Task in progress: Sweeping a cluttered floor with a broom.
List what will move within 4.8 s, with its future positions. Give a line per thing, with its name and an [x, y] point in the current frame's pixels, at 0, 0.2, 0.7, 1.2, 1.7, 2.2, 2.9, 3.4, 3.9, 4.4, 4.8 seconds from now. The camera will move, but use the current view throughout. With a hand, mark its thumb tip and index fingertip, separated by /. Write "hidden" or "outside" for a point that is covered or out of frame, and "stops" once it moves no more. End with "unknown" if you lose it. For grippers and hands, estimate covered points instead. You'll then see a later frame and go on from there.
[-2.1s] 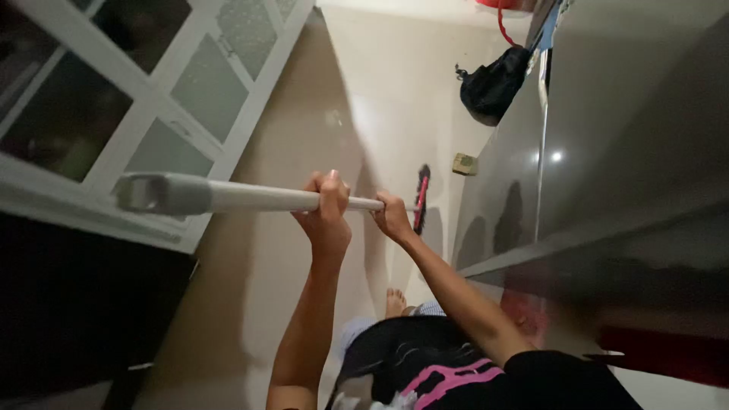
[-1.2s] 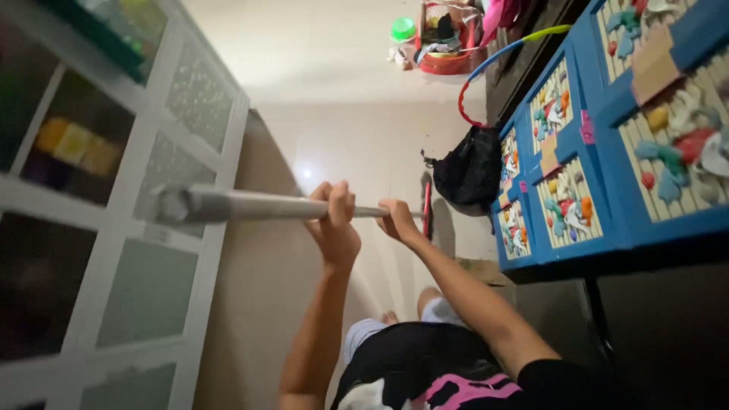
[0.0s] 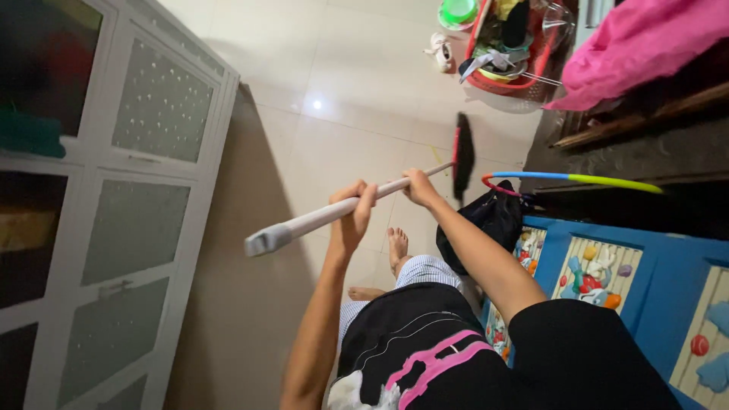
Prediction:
white-handled broom with red head: [393, 187] [347, 208] [240, 307] [277, 287] outside [250, 274] [184, 298] [149, 343] [179, 319] outside [180, 360]
thin yellow stick: [436, 156] [408, 174] [327, 226] hidden hidden hidden hidden [280, 319] [278, 341] [275, 360] [275, 360]
left hand: [372, 186]/[367, 206] [317, 208]/[316, 231] [134, 352]/[140, 389] [234, 337]/[246, 347] outside [188, 341]/[196, 349] [99, 341]/[109, 347] outside [124, 387]/[123, 389] outside outside
right hand: [400, 184]/[404, 183] [357, 205]/[361, 203] [272, 288]/[277, 282] [295, 262]/[302, 254] [257, 375]/[262, 365] [285, 239]/[285, 233] [228, 275]/[222, 269] [211, 298]/[207, 294] [215, 283]/[213, 281] outside [231, 315]/[226, 303]

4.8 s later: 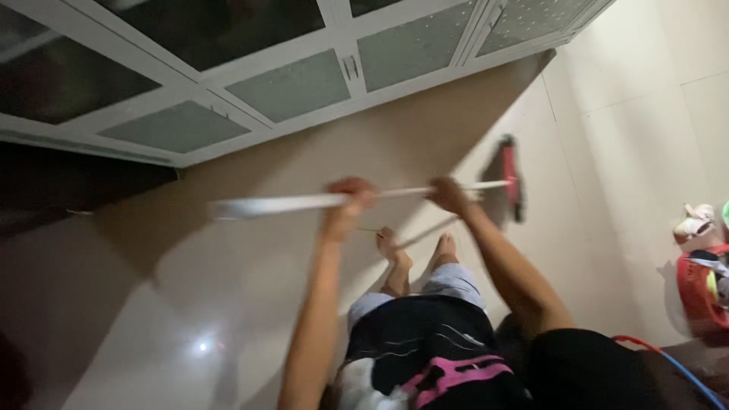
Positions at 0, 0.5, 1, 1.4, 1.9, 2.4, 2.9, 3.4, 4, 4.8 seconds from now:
white-handled broom with red head: [403, 191] [425, 230] [365, 319] [428, 307] [329, 357] outside outside [419, 401] [424, 404] outside
left hand: [369, 191]/[370, 195] [414, 240]/[413, 248] [403, 375]/[388, 396] [408, 347]/[404, 358] outside outside outside outside outside outside
right hand: [422, 195]/[429, 183] [428, 225]/[429, 219] [368, 291]/[377, 285] [433, 287]/[436, 279] [342, 323]/[345, 320] [354, 373]/[355, 371] [454, 380]/[458, 381] [422, 356]/[424, 355] [436, 363]/[438, 360] [348, 391]/[352, 391]

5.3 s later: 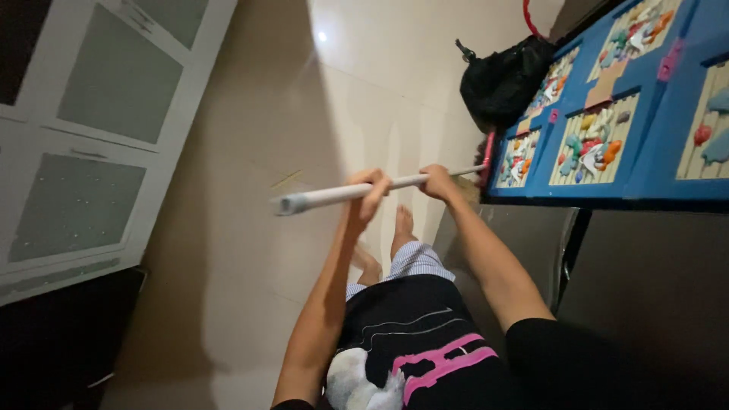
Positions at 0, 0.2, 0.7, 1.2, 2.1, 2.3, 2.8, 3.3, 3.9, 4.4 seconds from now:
white-handled broom with red head: [407, 180] [389, 177] [357, 181] [380, 178] [354, 209] [315, 220] [269, 244] [297, 231] [305, 231] [248, 335]
thin yellow stick: [285, 179] [285, 179] [285, 179] [285, 179] [285, 179] [285, 179] [285, 179] [285, 179] [285, 179] [269, 215]
left hand: [387, 181]/[381, 194] [374, 177]/[364, 190] [331, 170]/[311, 188] [370, 177]/[359, 194] [328, 201]/[320, 218] [290, 217]/[279, 236] [221, 262]/[197, 288] [258, 241]/[255, 266] [288, 268]/[293, 270] [207, 393]/[217, 403]
right hand: [417, 183]/[420, 182] [397, 180]/[398, 177] [364, 185]/[367, 185] [381, 179]/[381, 177] [363, 211]/[366, 212] [319, 220]/[323, 221] [283, 236]/[286, 234] [314, 223]/[315, 221] [319, 211]/[314, 206] [269, 310]/[269, 304]

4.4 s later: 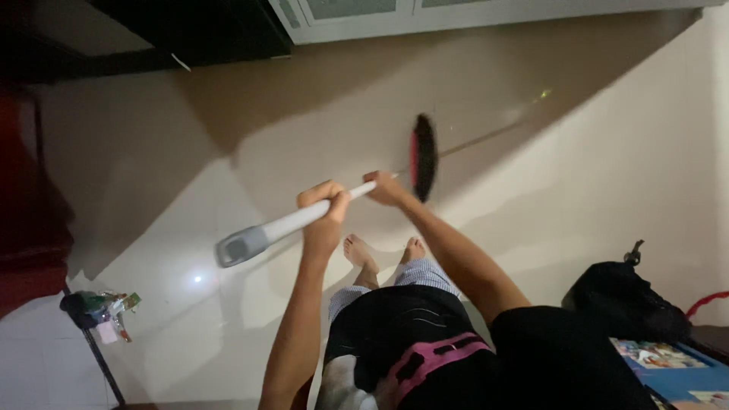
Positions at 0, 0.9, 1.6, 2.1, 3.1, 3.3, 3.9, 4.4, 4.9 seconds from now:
white-handled broom with red head: [360, 190] [316, 182] [354, 108] [378, 61] [296, 73] [239, 106] [223, 119] [235, 127] [100, 149]
thin yellow stick: [408, 149] [324, 161] [328, 166] stops
left hand: [342, 191]/[339, 205] [274, 180]/[277, 193] [302, 90]/[300, 94] [361, 14]/[363, 24] [252, 49]/[251, 60] [181, 79]/[180, 91] [140, 110]/[137, 118] [162, 118]/[164, 124] outside
right hand: [361, 191]/[367, 188] [332, 184]/[332, 176] [383, 125]/[386, 112] [390, 85]/[389, 75] [320, 89]/[325, 87] [269, 121]/[267, 117] [273, 126]/[280, 119] [282, 130]/[276, 120] [169, 157]/[165, 150]

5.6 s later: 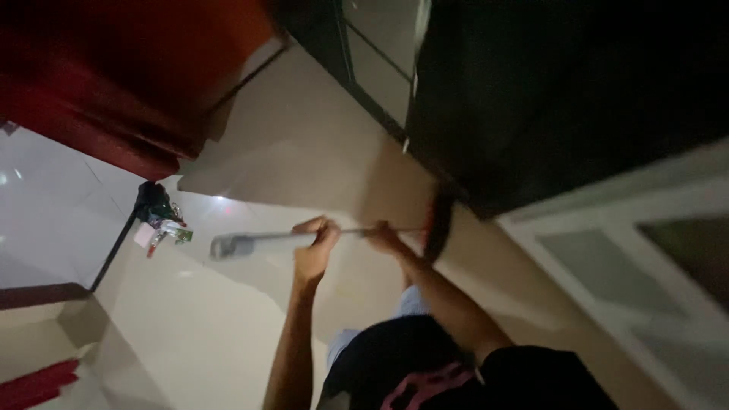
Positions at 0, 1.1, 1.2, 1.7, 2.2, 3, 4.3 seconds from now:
white-handled broom with red head: [354, 233] [196, 186] [179, 188] [199, 130] [142, 66] [109, 40] [124, 57]
left hand: [335, 226]/[327, 240] [137, 169]/[128, 180] [99, 164]/[85, 183] [127, 111]/[129, 122] [54, 18]/[53, 29] outside [58, 33]/[68, 36]
right hand: [363, 231]/[368, 223] [230, 197]/[227, 191] [216, 199]/[225, 198] [243, 139]/[248, 136] [196, 94]/[204, 90] [167, 71]/[174, 66] [161, 78]/[166, 70]

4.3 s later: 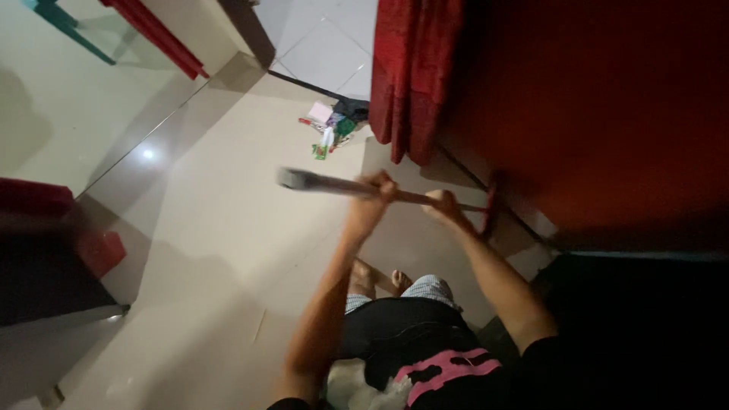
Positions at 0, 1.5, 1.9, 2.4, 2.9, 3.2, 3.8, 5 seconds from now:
white-handled broom with red head: [412, 198] [256, 108] [199, 107] [236, 109] [177, 113] [214, 89] [185, 96] [162, 70]
pile of wrappers and black plastic trash: [334, 125] [334, 125] [252, 92] [249, 118] [221, 109] [280, 193] stops
left hand: [390, 184]/[390, 191] [212, 84]/[210, 97] [134, 66]/[137, 72] [178, 86]/[181, 97] [110, 61]/[106, 76] [155, 63]/[162, 69] [123, 54]/[124, 67] [102, 29]/[89, 41]
right hand: [419, 201]/[429, 205] [282, 121]/[282, 119] [235, 135]/[240, 132] [269, 118]/[272, 119] [216, 143]/[219, 142] [250, 105]/[251, 105] [220, 121]/[224, 120] [200, 97]/[202, 95]

